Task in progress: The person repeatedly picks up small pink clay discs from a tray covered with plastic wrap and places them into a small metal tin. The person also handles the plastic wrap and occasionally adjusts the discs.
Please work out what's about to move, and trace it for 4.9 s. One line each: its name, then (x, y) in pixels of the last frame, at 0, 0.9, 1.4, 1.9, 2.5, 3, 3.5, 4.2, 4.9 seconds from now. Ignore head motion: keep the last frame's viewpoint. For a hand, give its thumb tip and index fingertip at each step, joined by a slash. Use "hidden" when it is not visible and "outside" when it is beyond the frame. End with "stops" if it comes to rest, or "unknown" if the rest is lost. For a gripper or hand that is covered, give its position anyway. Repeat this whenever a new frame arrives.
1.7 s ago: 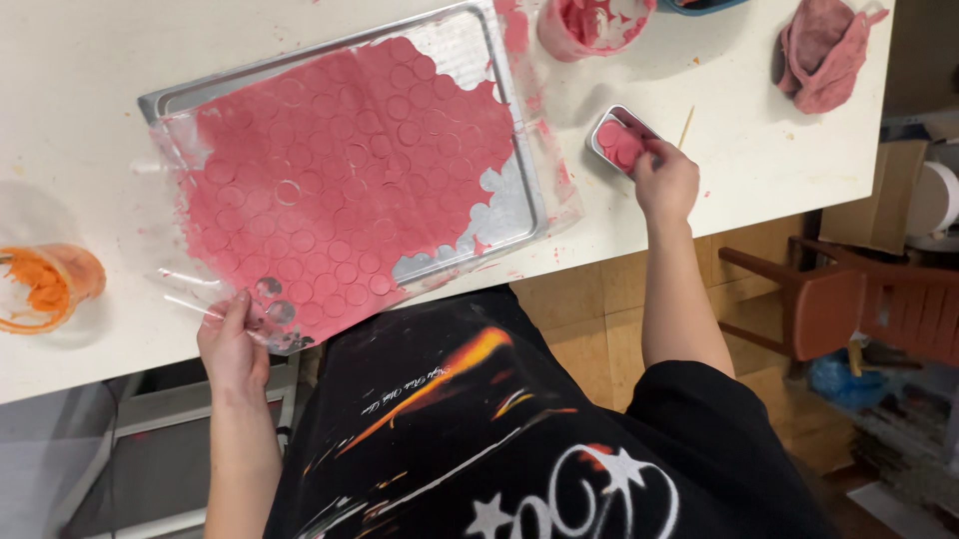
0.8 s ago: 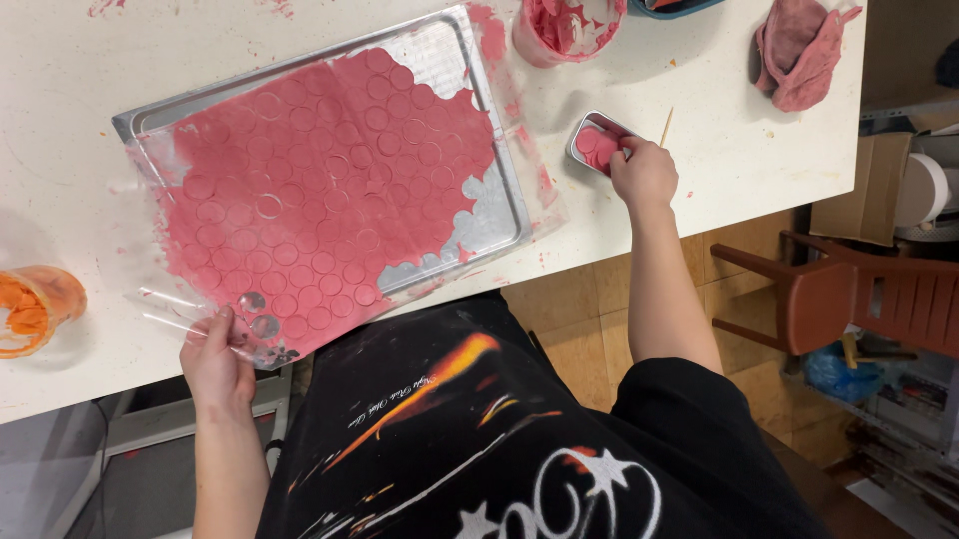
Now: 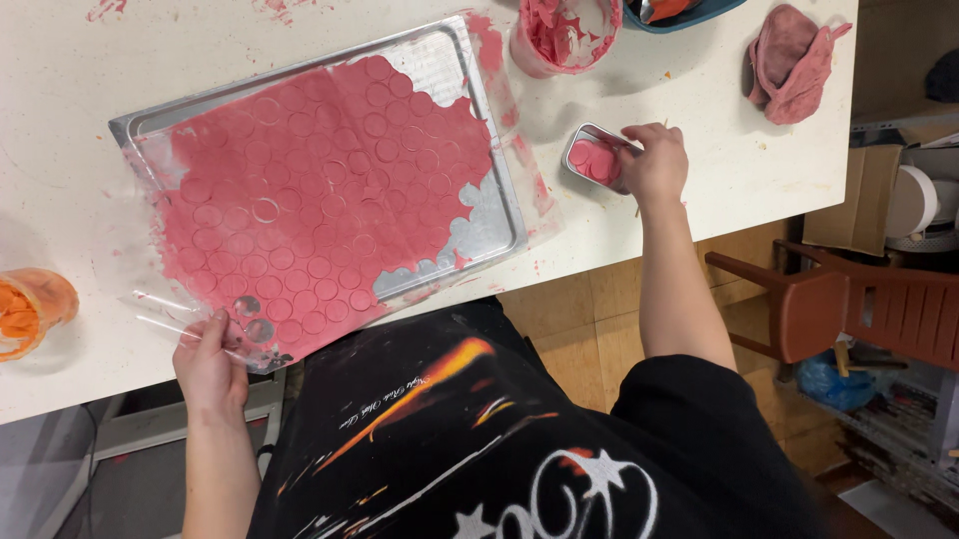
small rectangular metal tin: (601, 157) (605, 140) (590, 137) stops
left hand: (220, 314)/(214, 327) (225, 315)/(217, 326) (226, 314)/(220, 325) (228, 312)/(226, 321) (232, 313)/(230, 320) (235, 310)/(237, 310) (235, 338)/(240, 324) (296, 335)/(294, 315) (301, 334)/(298, 318)
right hand: (626, 151)/(627, 136) (618, 140)/(629, 160) (641, 116)/(651, 123) (597, 61)/(605, 58) (599, 85)/(581, 71) (609, 63)/(630, 48) (431, 151)/(426, 171) (304, 325)/(288, 285) (302, 325)/(280, 300)

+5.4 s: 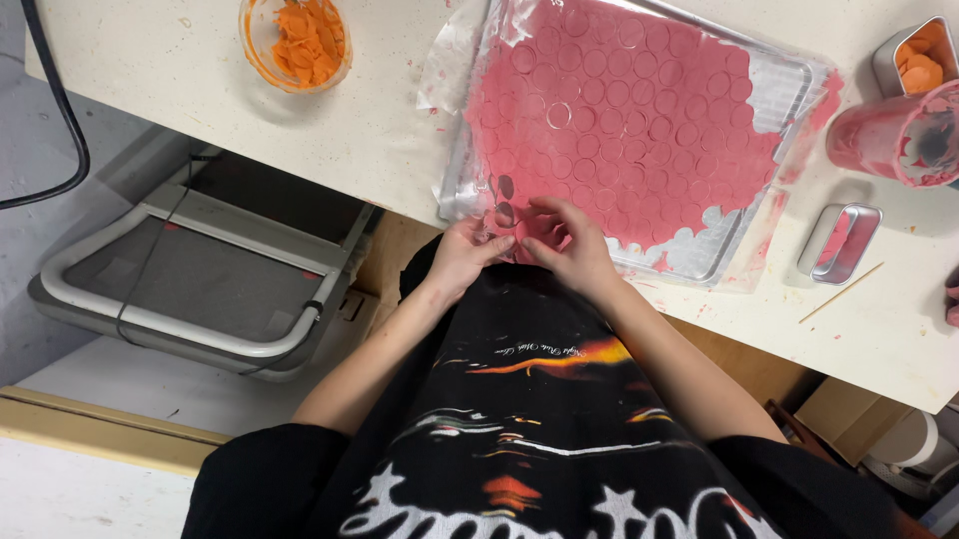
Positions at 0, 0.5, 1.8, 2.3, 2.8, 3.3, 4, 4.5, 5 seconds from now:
plastic wrap with pink clay sheet: (616, 132) (620, 134) (586, 153) (570, 147) (576, 140) (571, 130) (568, 134) stops
small pink clay disc: hidden hidden hidden hidden hidden hidden (482, 220) (485, 222) (777, 223)
pink clay scrap: (514, 229) (508, 228) outside hidden hidden hidden hidden hidden hidden
left hand: (509, 238)/(508, 224) (505, 239)/(507, 219) (442, 209)/(451, 192) (412, 206)/(413, 190) (416, 200)/(422, 187) (434, 228)/(443, 215) (452, 227)/(464, 224) (448, 229)/(460, 226) (464, 235)/(462, 213)
right hand: (528, 243)/(533, 203) (524, 245)/(513, 209) outside (886, 172)/(903, 165) (906, 179)/(930, 172) (614, 205)/(609, 192) (487, 225)/(483, 211) (491, 218)/(487, 205) (772, 229)/(781, 223)

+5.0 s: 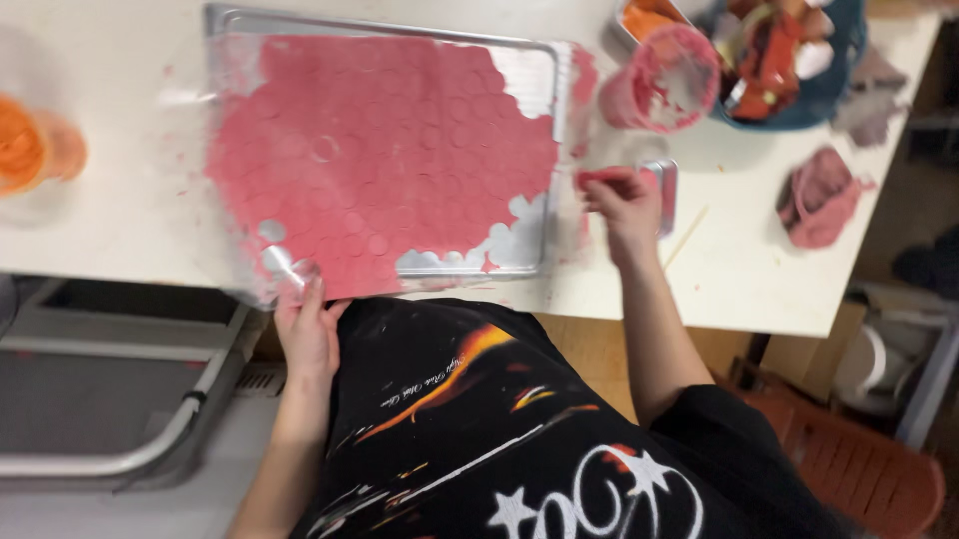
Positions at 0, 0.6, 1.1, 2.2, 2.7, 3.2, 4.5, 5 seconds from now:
plastic wrap with pink clay sheet: (382, 159) (381, 153) (374, 153) (378, 151) (393, 151) (390, 150) (401, 150) (403, 147)
small pink clay disc: hidden hidden hidden hidden hidden (349, 255) (658, 207) hidden
left hand: (314, 278)/(311, 257) (317, 288)/(318, 270) (313, 292)/(316, 273) (330, 273)/(334, 258) (334, 269)/(347, 252) (338, 266)/(351, 253) (347, 267)/(339, 254) (338, 274)/(349, 263)
right hand: (593, 186)/(597, 179) (532, 205)/(534, 196) (327, 299)/(311, 258) (682, 87)/(687, 74) (387, 236)/(380, 230) (361, 248)/(363, 246) (639, 208)/(646, 205) (394, 277)/(393, 256)

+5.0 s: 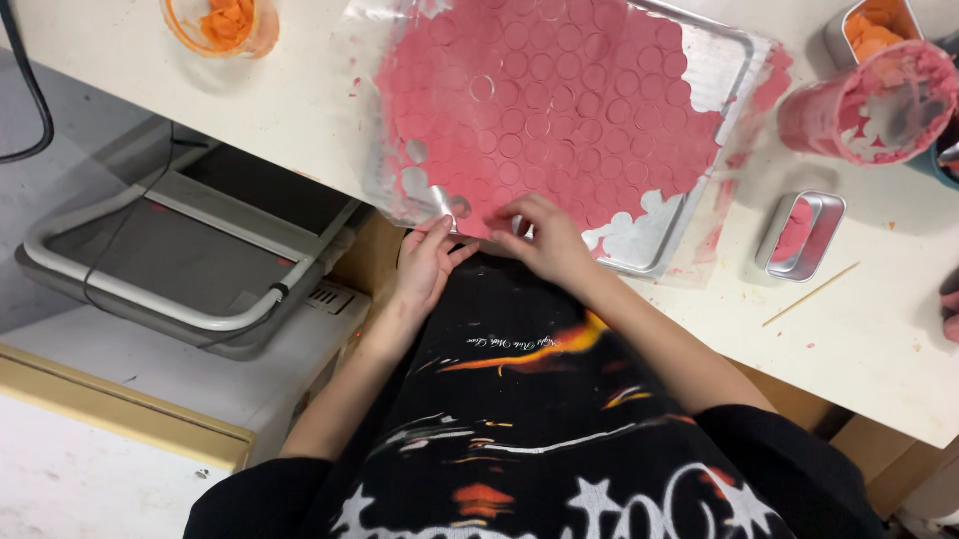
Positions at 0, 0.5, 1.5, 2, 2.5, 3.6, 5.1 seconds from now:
small pink clay disc: hidden hidden hidden hidden hidden (484, 214) (807, 248)
pink clay scrap: (477, 226) (485, 218) outside hidden hidden hidden hidden
left hand: (444, 219)/(456, 212) (455, 217)/(470, 211) (457, 218)/(465, 206) (458, 226)/(463, 214) (475, 225)/(485, 218) (473, 223)/(479, 211) (457, 218)/(451, 206)
right hand: (497, 237)/(502, 216) (477, 229)/(485, 204) (947, 177)/(939, 177) (902, 116)/(916, 105) (513, 235)/(518, 222) (482, 232)/(492, 199) (788, 261)/(815, 249)

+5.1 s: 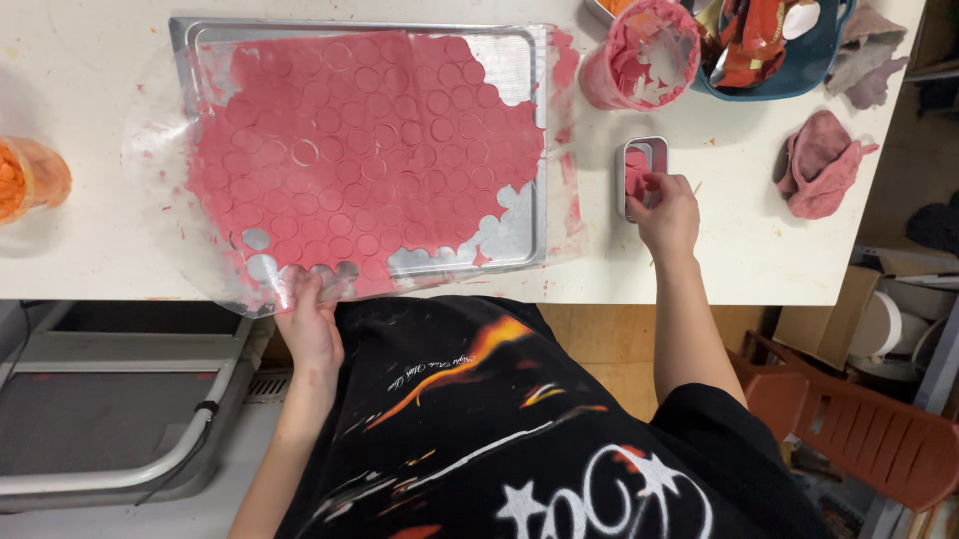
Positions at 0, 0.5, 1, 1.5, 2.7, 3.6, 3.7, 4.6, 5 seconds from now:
plastic wrap with pink clay sheet: (364, 153) (366, 153) (358, 161) (365, 158) (365, 152) (372, 155) (369, 158) (385, 162) (370, 149)
small pink clay disc: hidden hidden hidden (333, 251) (664, 157) hidden hidden hidden hidden
small pink clay disc: hidden hidden hidden hidden hidden hidden (311, 258) (452, 200) (660, 171)
left hand: (315, 280)/(305, 270) (289, 272)/(292, 262) (292, 272)/(298, 254) (296, 272)/(303, 252) (285, 269)/(283, 253) (290, 269)/(299, 260) (289, 268)/(298, 259) (291, 275)/(298, 262) (278, 266)/(287, 261)
right hand: (632, 202)/(648, 183) (527, 180)/(526, 161) (314, 282)/(304, 239) (335, 250)/(339, 244) (683, 152)/(673, 153) (347, 261)/(337, 225) (317, 273)/(306, 228) (454, 195)/(455, 191) (673, 173)/(671, 171)

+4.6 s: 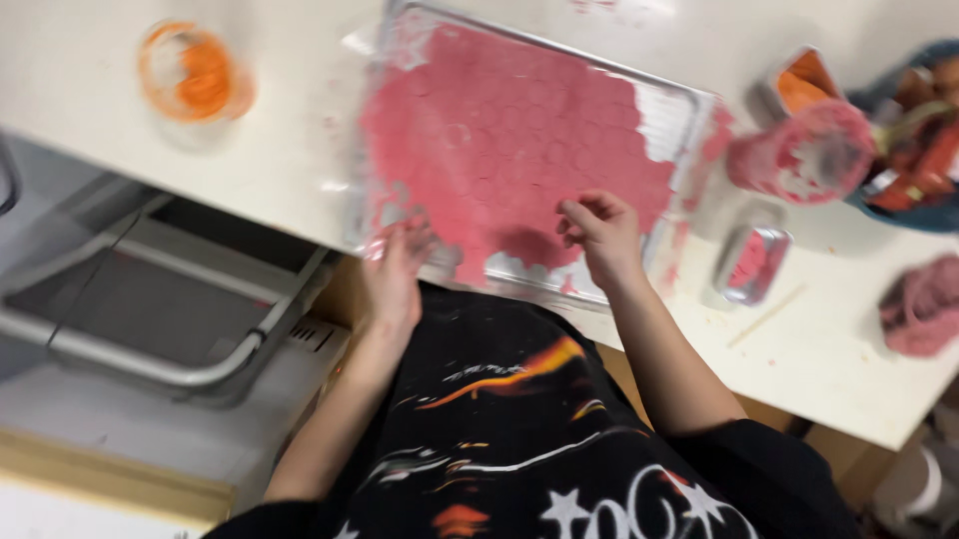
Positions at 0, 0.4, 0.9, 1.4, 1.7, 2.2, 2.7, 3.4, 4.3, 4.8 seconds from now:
plastic wrap with pink clay sheet: (515, 154) (502, 139) (498, 149) (498, 155) (499, 153) (491, 151) (490, 152) (496, 151) (501, 151) (519, 152)
small pink clay disc: (565, 208) (766, 246) hidden hidden hidden hidden hidden hidden hidden hidden
left hand: (396, 228)/(404, 219) (386, 217)/(394, 215) (364, 224)/(363, 211) (374, 219)/(384, 205) (386, 218)/(396, 203) (376, 222)/(380, 206) (367, 228)/(384, 200) (374, 225)/(394, 199) (375, 232)/(394, 206) (337, 216)/(358, 184)
right hand: (570, 204)/(570, 201) (780, 253)/(777, 250) (640, 209)/(639, 193) (387, 237)/(394, 180) (421, 204)/(419, 194) (496, 201)/(490, 198) (428, 210)/(423, 197) (429, 228)/(428, 214) (571, 190)/(574, 182) (831, 158)/(831, 151)

